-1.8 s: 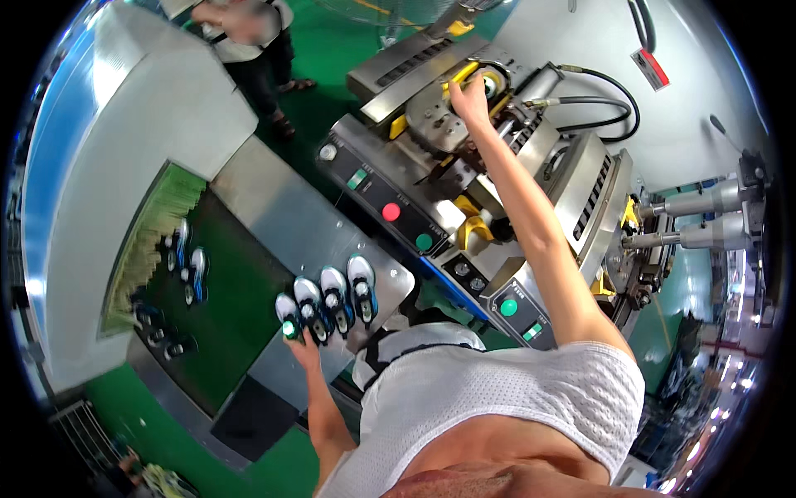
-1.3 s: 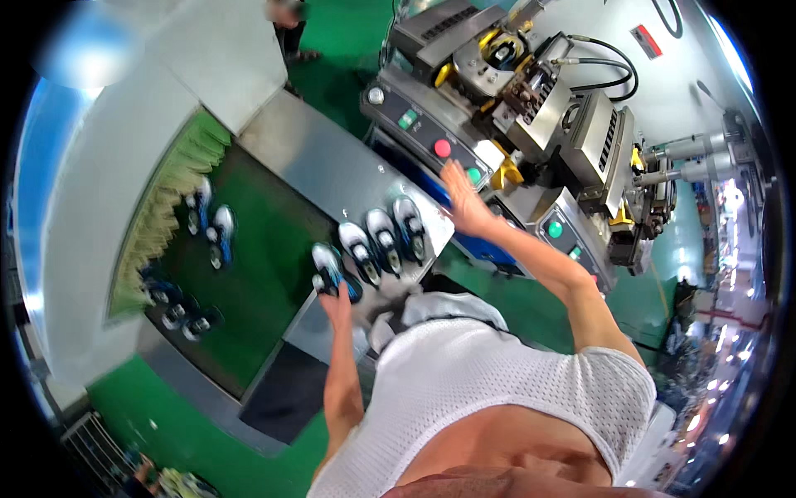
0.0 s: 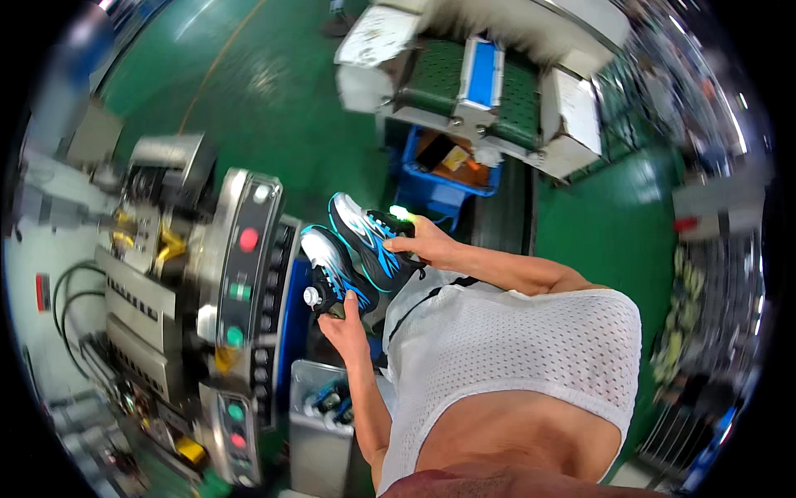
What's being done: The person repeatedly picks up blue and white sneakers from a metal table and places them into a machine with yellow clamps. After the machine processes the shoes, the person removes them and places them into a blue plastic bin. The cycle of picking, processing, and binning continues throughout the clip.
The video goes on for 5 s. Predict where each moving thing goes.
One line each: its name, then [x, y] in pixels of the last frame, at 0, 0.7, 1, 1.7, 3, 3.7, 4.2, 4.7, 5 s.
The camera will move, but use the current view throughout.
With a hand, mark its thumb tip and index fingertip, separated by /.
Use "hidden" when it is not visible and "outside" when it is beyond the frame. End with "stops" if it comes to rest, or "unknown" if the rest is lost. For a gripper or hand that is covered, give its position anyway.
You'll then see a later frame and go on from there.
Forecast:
blue and white sneaker: [333, 268] [442, 36] [441, 52] hidden hidden hidden hidden hidden hidden
blue and white sneaker: [371, 242] [522, 64] [522, 78] hidden hidden hidden hidden hidden hidden
blue and white sneaker: hidden hidden hidden hidden [132, 343] [160, 232] [157, 299] [373, 442] [345, 424]
blue and white sneaker: [454, 488] [454, 488] [454, 488] [454, 488] [269, 379] [287, 221] [164, 232] [170, 199] [160, 187]
left hand: [343, 303]/[330, 299] [456, 62]/[435, 57] [389, 224]/[378, 212] [432, 445]/[444, 455] [260, 416]/[233, 426] [174, 230]/[159, 242] [179, 316]/[163, 320] [387, 437]/[390, 455] [357, 405]/[359, 421]
right hand: [381, 255]/[375, 236] [517, 79]/[537, 77] [413, 134]/[408, 113] [334, 332]/[321, 322] [276, 402]/[258, 386] [269, 223]/[275, 213] [161, 226]/[171, 219] [166, 223]/[169, 205] [174, 287]/[156, 271]

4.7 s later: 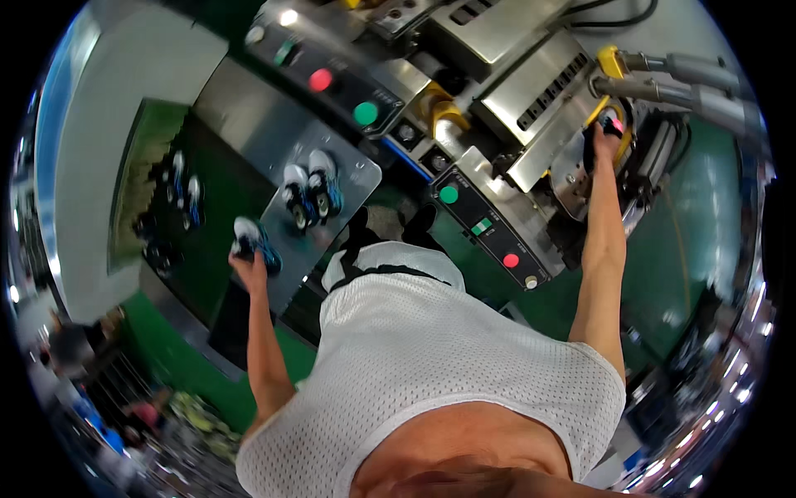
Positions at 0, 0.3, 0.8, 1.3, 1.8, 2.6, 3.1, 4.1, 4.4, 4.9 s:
blue and white sneaker: hidden hidden hidden hidden hidden outside outside [246, 81] [235, 224] [270, 232]
blue and white sneaker: [255, 244] [280, 209] stops
blue and white sneaker: [604, 132] [620, 127] [620, 127] [620, 127] [620, 127] [620, 127] [620, 127] hidden hidden hidden
blue and white sneaker: [193, 203] [193, 203] [192, 209] [233, 209] [322, 222] [463, 149] [471, 141] outside outside outside
left hand: [256, 254]/[233, 249] [298, 224]/[278, 218] [191, 207]/[180, 207] [233, 220]/[224, 217] [294, 222]/[303, 179] [319, 65]/[324, 34] outside [248, 115]/[230, 100] [243, 239]/[226, 239] [293, 242]/[273, 243]
right hand: [590, 118]/[600, 128] [545, 140]/[575, 126] [449, 214]/[462, 179] [390, 223]/[405, 202] [357, 204]/[329, 211] [482, 189]/[454, 147] [476, 184]/[457, 166] outside outside outside

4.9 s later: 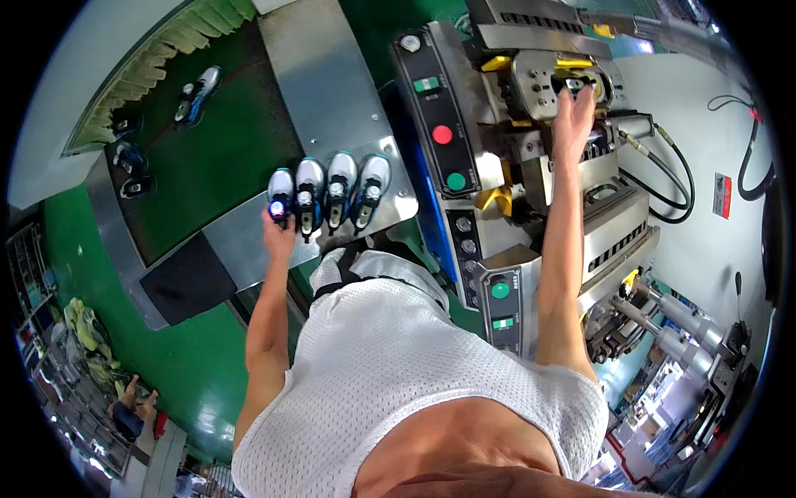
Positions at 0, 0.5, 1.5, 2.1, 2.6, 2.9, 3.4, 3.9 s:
blue and white sneaker: [281, 197] [284, 194] [427, 416] [437, 476] [424, 481] hidden hidden hidden
blue and white sneaker: [310, 194] [310, 194] [412, 409] [387, 479] [382, 493] hidden hidden hidden
blue and white sneaker: [575, 87] [556, 72] hidden hidden hidden hidden hidden hidden
blue and white sneaker: [137, 187] [137, 187] [137, 187] [137, 187] [137, 187] [137, 187] [145, 193] [279, 209]
left hand: [293, 216]/[271, 205] [303, 221]/[283, 199] [398, 378]/[421, 363] [427, 458]/[441, 456] [315, 217]/[317, 208] [157, 195]/[147, 192] [144, 190]/[141, 189] [287, 220]/[286, 208]
right hand: [556, 93]/[576, 88] [345, 210]/[358, 172] [401, 409]/[410, 407] [388, 470]/[380, 476] [420, 377]/[438, 372] [404, 321]/[421, 312] [391, 279]/[404, 272] [285, 234]/[299, 203]

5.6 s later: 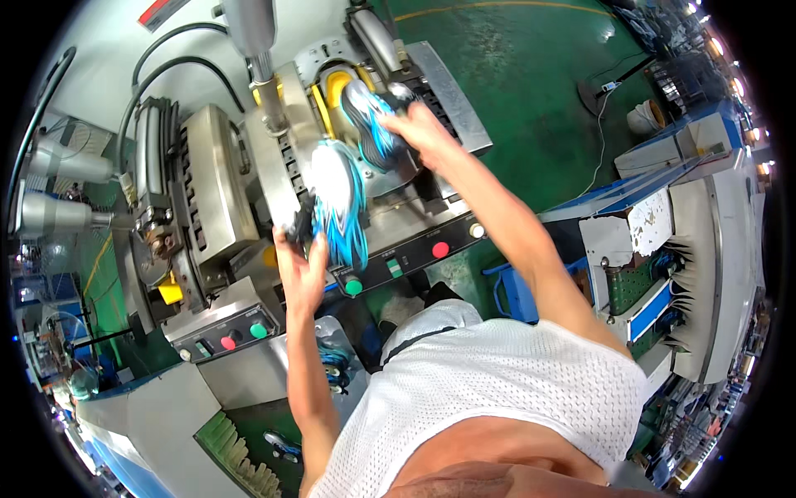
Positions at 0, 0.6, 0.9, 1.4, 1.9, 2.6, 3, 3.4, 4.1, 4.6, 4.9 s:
blue and white sneaker: [336, 203] [332, 412] [318, 394] [325, 399] stops
blue and white sneaker: hidden hidden hidden hidden hidden [125, 273] [125, 273] [125, 273] [165, 219] [139, 266] [201, 385]
blue and white sneaker: [372, 122] [347, 89] [360, 69] [360, 69] [360, 69] [360, 69] [360, 69] [360, 69] [360, 69] [360, 69] hidden
blue and white sneaker: [284, 447] [284, 447] [284, 447] [284, 441] [298, 434] [277, 328] [279, 316] [269, 322] [280, 304] [231, 293] [165, 231]
left hand: [320, 239]/[297, 214] [339, 410]/[327, 420] [338, 390]/[323, 399] [292, 437]/[287, 441] [310, 445]/[295, 432] [252, 366]/[237, 353] [237, 366]/[224, 353] [209, 348]/[195, 334] [186, 214]/[171, 213] [154, 258]/[140, 261] [237, 389]/[224, 388]
right hand: [380, 119]/[391, 123] [341, 105]/[351, 85] [353, 280]/[328, 254] [397, 311]/[371, 295] [315, 398]/[323, 392] [306, 331]/[285, 310] [305, 321]/[289, 300] [293, 320]/[286, 310] [303, 323]/[300, 292] [247, 300]/[250, 278] [167, 221]/[176, 214]

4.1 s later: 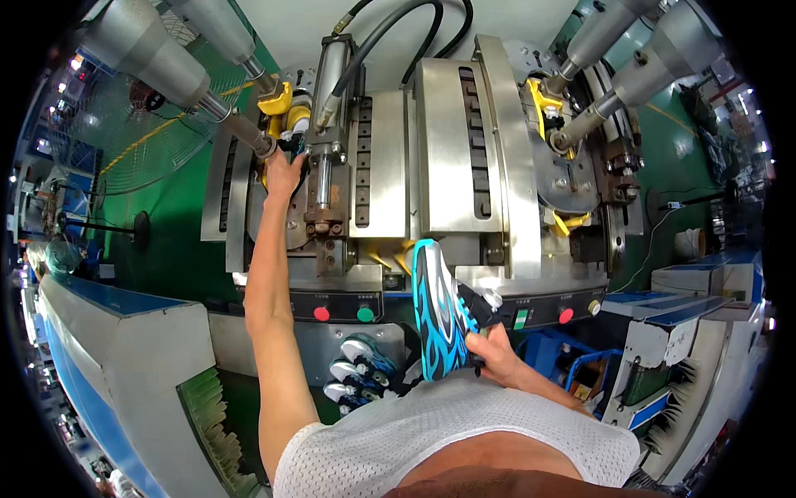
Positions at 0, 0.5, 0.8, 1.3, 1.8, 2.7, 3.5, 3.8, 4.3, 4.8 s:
blue and white sneaker: [350, 396] [350, 396] [350, 396] [350, 396] [350, 396] [342, 418] [604, 468] [624, 450] [647, 429] [647, 429]
blue and white sneaker: [294, 139] [262, 176] [269, 347] [342, 412] [347, 402] [315, 440] [630, 405] [655, 388] [668, 383] [668, 383]
blue and white sneaker: [444, 309] [394, 277] [283, 153] [323, 119] [276, 190] hidden hidden hidden hidden hidden
blue and white sneaker: [288, 478] [288, 478] [288, 478] [288, 478] [288, 478] [288, 478] [288, 478] [288, 478] [288, 478] [304, 474]
left hand: [305, 147]/[286, 136] [265, 177]/[238, 168] [282, 361]/[262, 352] [353, 413]/[339, 418] [364, 404]/[347, 412] [317, 454]/[305, 445] [626, 454]/[637, 434] [651, 430]/[660, 409] [337, 408]/[331, 404] [308, 477]/[299, 484]
right hand: [467, 337]/[455, 302] [413, 291]/[408, 265] [288, 143]/[299, 141] [314, 116]/[329, 105] [374, 308]/[349, 288] [346, 439]/[350, 417] [604, 493]/[606, 495] [631, 462]/[630, 469] [531, 398]/[538, 379] [500, 370]/[502, 355]

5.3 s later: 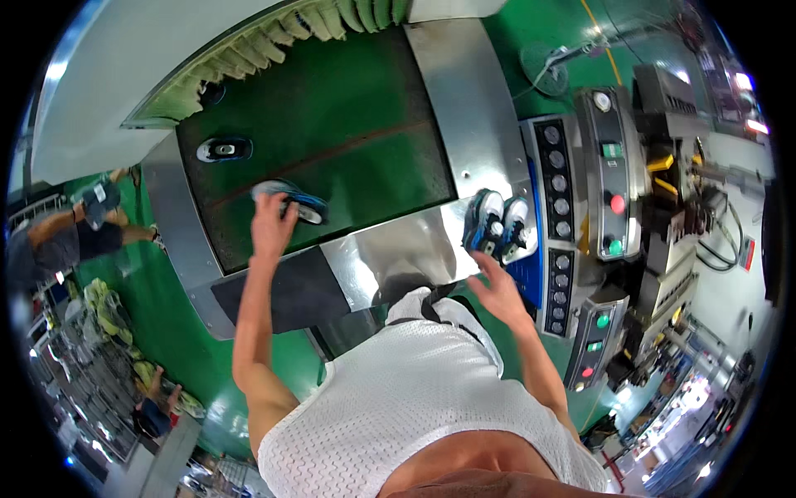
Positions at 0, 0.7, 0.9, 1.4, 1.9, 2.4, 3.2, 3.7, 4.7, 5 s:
blue and white sneaker: hidden [653, 327] [653, 327] [641, 287] [592, 321] [449, 214] [458, 229] stops
blue and white sneaker: [290, 202] [606, 376] [602, 399] [606, 397] [646, 288] [651, 287] hidden hidden [684, 346] [684, 346]
blue and white sneaker: [224, 151] [224, 151] [224, 151] [224, 151] [224, 151] [224, 151] [231, 163] [302, 174] [663, 342] [664, 333]
left hand: [294, 205]/[286, 196] [639, 339]/[656, 335] [643, 326]/[652, 313] [646, 280]/[650, 270] [577, 317]/[589, 291] [441, 227]/[425, 209] [227, 161]/[205, 161] [294, 181]/[290, 169] [596, 247]/[615, 234] [592, 240]/[610, 225]
right hand: [470, 281]/[479, 254] [591, 379]/[588, 362] [584, 397]/[583, 385] [581, 392]/[579, 381] [646, 288]/[645, 295] [646, 282]/[648, 288] [548, 339]/[569, 328] [461, 277]/[472, 245] [634, 337]/[632, 315] [636, 327]/[634, 304]

